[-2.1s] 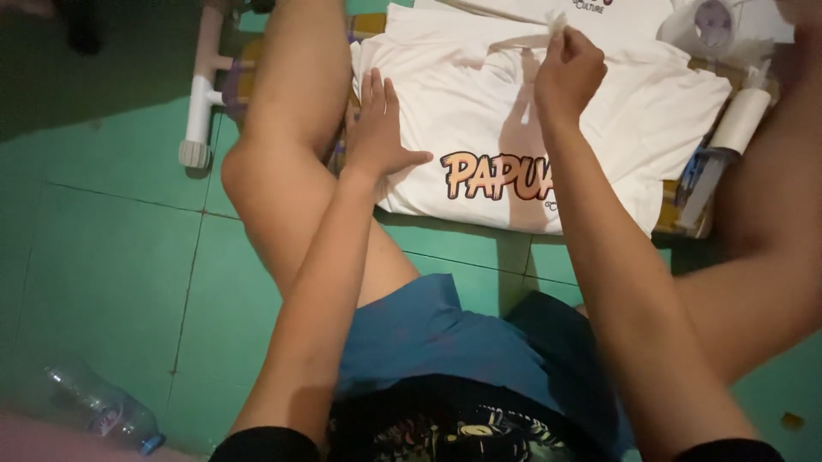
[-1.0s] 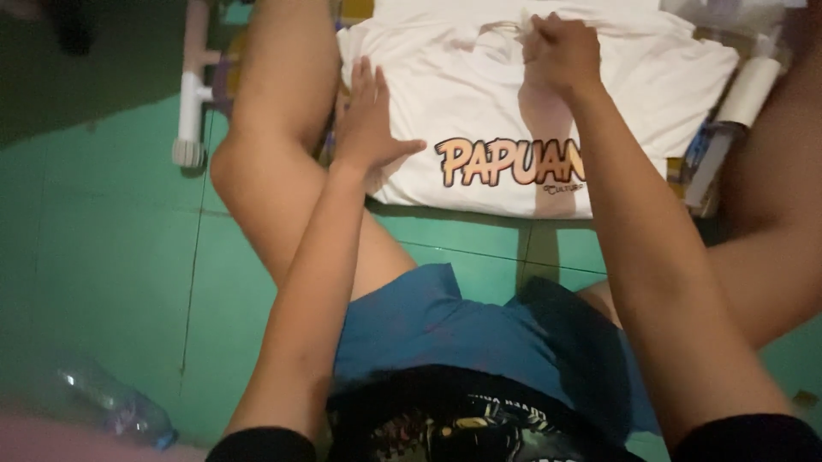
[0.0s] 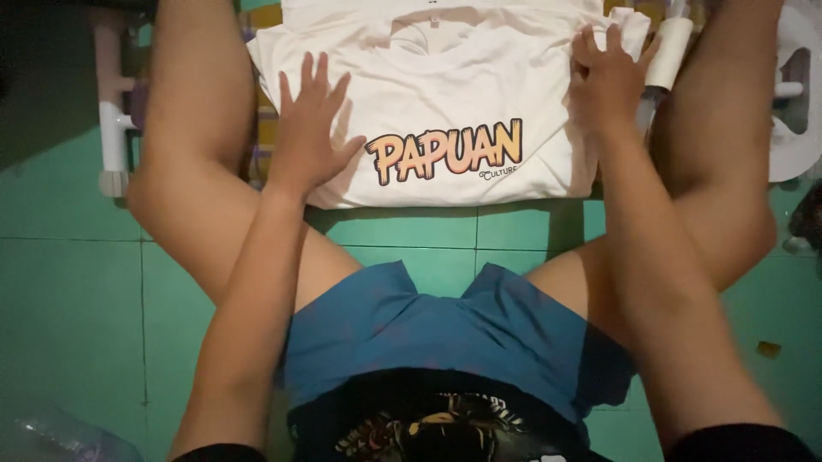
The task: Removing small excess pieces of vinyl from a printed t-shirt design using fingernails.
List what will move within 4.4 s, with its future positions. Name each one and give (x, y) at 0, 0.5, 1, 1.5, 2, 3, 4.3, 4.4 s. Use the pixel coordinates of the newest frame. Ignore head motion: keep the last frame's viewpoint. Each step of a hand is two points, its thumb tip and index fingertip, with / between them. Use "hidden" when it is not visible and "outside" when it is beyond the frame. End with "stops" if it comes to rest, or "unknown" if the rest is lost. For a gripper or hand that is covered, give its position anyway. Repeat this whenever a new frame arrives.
small piece of translucent tape: (583, 35) (631, 4) (492, 121) (472, 112) (487, 109) (408, 158) (442, 155) (433, 171)
left hand: (360, 141)/(351, 76) (368, 177)/(355, 96) (368, 180)/(350, 101) (367, 185)/(351, 102) stops
right hand: (577, 69)/(575, 36) (626, 22)/(624, 11) (495, 144)/(488, 135) (475, 137)/(466, 113) (489, 124)/(490, 109) (414, 195)/(408, 163) (447, 174)/(439, 164) (441, 193)/(435, 178)

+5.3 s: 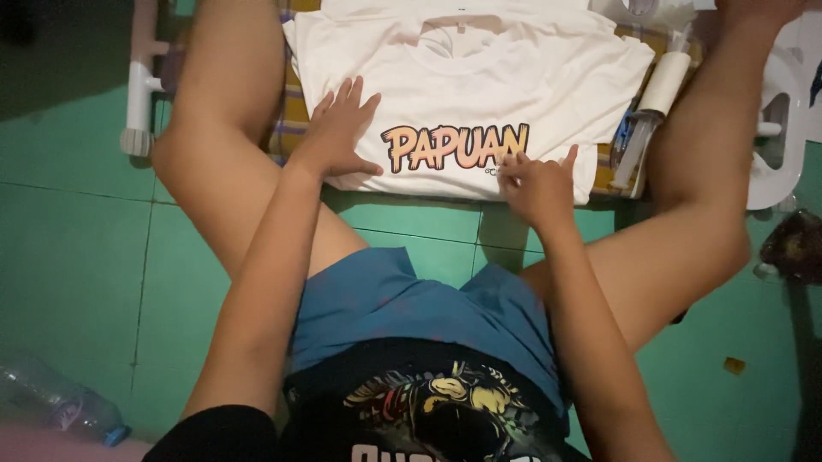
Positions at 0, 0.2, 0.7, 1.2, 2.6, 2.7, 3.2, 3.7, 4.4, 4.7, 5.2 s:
small piece of translucent tape: (507, 160) (524, 155) (455, 158) (515, 134) (516, 131) (521, 132) (550, 145) (514, 150) (518, 152) (526, 148) (517, 149)
left hand: (375, 173)/(377, 95) (375, 171)/(378, 96) (424, 169)/(422, 106) (427, 176)/(423, 113) (426, 175)/(425, 110) (426, 176)/(424, 111) (446, 176)/(447, 121) (512, 184)/(513, 111) (520, 170)/(506, 104) stops
right hand: (506, 175)/(504, 171) (538, 160)/(537, 150) (461, 179)/(461, 180) (510, 134)/(513, 132) (509, 146)/(516, 134) (523, 140)/(523, 135) (546, 143)/(557, 144) (516, 152)/(523, 161) (522, 152)/(529, 160) (528, 149)/(530, 156) (518, 154)/(525, 161)

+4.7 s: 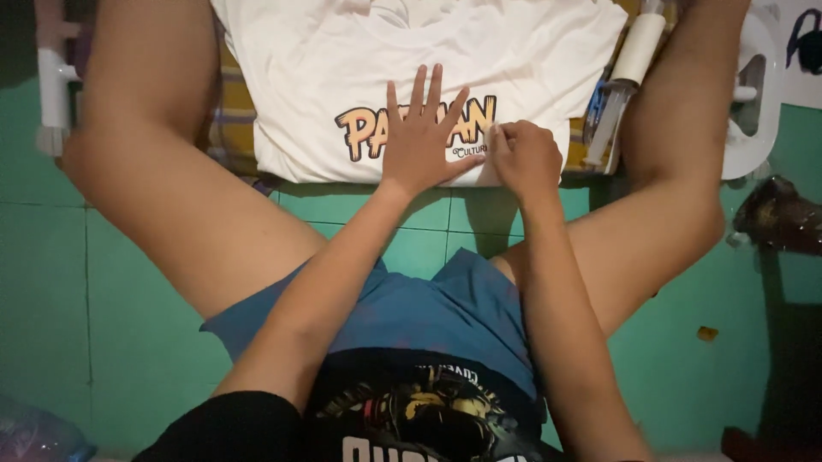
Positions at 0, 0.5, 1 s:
small piece of translucent tape: (495, 130) (486, 131) (478, 135)
right hand: (496, 131)/(499, 138) (487, 137)/(494, 144) (479, 142)/(484, 151)

